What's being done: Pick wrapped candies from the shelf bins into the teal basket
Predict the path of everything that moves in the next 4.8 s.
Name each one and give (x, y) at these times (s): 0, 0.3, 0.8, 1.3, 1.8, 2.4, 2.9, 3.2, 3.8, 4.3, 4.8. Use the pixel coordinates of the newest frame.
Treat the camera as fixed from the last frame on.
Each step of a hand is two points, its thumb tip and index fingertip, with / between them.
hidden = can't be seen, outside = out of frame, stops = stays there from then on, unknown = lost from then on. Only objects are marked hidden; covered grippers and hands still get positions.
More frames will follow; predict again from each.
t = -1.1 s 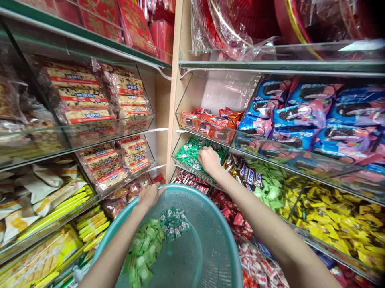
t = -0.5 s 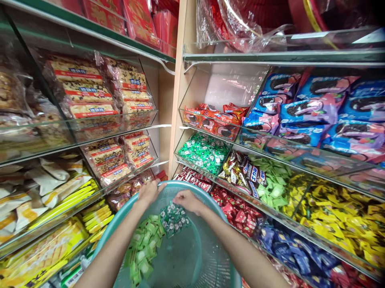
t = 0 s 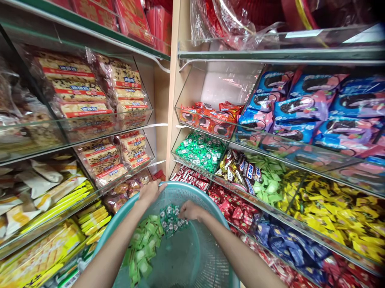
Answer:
teal plastic basket: (170, 241) (170, 241) (168, 238) (170, 234) (171, 232) (170, 234) (168, 235) (169, 235) (167, 229) (168, 224) (169, 218)
green and white wrapped candy: hidden hidden hidden hidden hidden (197, 159) (178, 207) (180, 207) hidden hidden hidden
right hand: (179, 218)/(182, 220) (179, 218)/(182, 220) (179, 218)/(183, 221) (173, 206)/(181, 210) (195, 158)/(201, 155) (195, 158)/(202, 157) (178, 207)/(182, 206) (179, 208)/(183, 208) (176, 205)/(181, 208) (179, 198)/(180, 205) (182, 158)/(179, 162)

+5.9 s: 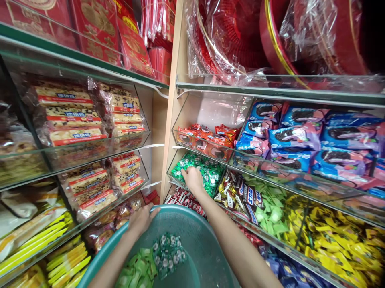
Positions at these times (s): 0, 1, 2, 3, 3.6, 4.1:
teal plastic basket: (164, 254) (162, 275) (161, 273) (162, 263) (161, 266) (161, 271)
green and white wrapped candy: (184, 170) (164, 228) (165, 246) hidden hidden hidden
right hand: (183, 170)/(185, 175) (167, 224)/(167, 228) (165, 251)/(170, 249) (184, 180)/(183, 177) (186, 178)/(184, 178) (182, 173)/(177, 172)

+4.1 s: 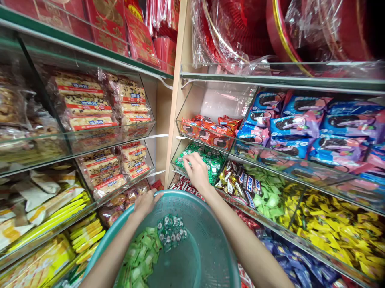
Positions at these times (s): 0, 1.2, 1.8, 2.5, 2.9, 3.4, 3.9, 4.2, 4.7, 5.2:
teal plastic basket: (166, 245) (165, 246) (169, 238) (169, 237) (169, 247) (169, 251) (169, 250) (168, 247) (169, 240) (170, 237)
green and white wrapped candy: (185, 158) (170, 224) hidden hidden hidden hidden hidden hidden hidden hidden
green and white wrapped candy: hidden hidden hidden (193, 166) (171, 198) (177, 229) hidden hidden hidden hidden
left hand: (162, 192)/(157, 194) (167, 194)/(162, 196) (170, 192)/(165, 194) (167, 192)/(162, 193) (168, 193)/(163, 194) (170, 195)/(164, 197) (171, 194)/(165, 197) (170, 195)/(165, 196) (172, 193)/(167, 195) (169, 192)/(164, 195)
right hand: (185, 161)/(181, 160) (172, 229)/(172, 228) (177, 182)/(182, 189) (193, 163)/(192, 167) (177, 196)/(176, 200) (180, 232)/(179, 233) (178, 238)/(177, 237) (177, 240)/(176, 239) (174, 247)/(177, 238) (178, 181)/(180, 184)

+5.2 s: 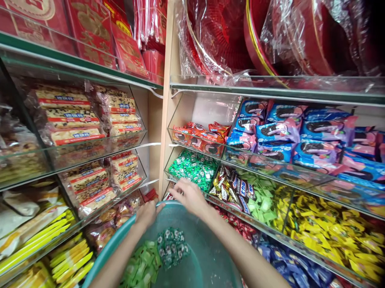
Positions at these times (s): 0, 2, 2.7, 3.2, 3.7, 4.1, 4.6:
teal plastic basket: (166, 252) (163, 257) (163, 256) (164, 256) (163, 256) (163, 259) (164, 269)
green and white wrapped candy: hidden hidden hidden hidden hidden (191, 174) (164, 204)

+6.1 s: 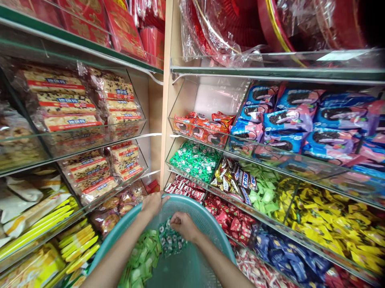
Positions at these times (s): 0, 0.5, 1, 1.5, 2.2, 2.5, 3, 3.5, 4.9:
green and white wrapped candy: hidden hidden hidden hidden hidden hidden hidden (200, 162) (179, 217)
left hand: (169, 195)/(165, 196) (170, 196)/(165, 197) (170, 193)/(164, 195) (166, 192)/(161, 195) (163, 192)/(158, 196) stops
right hand: (172, 226)/(171, 226) (175, 227)/(174, 226) (170, 223)/(173, 221) (199, 160)/(198, 162) (206, 161)/(204, 163) (205, 161)/(205, 164) (205, 162)/(203, 163) (205, 164)/(202, 166) (184, 217)/(178, 219)

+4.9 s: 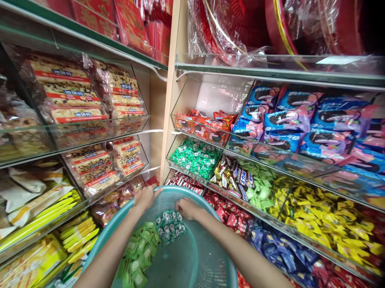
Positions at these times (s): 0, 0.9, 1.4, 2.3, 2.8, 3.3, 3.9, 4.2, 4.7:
green and white wrapped candy: hidden hidden hidden (202, 157) (183, 166) (177, 217) (177, 218) hidden hidden
right hand: (183, 212)/(177, 213) (197, 159)/(196, 162) (203, 161)/(202, 160) (205, 157)/(203, 159) (185, 168)/(186, 172) (178, 218)/(177, 221) (178, 219)/(178, 222) (175, 209)/(177, 213) (195, 157)/(195, 159)

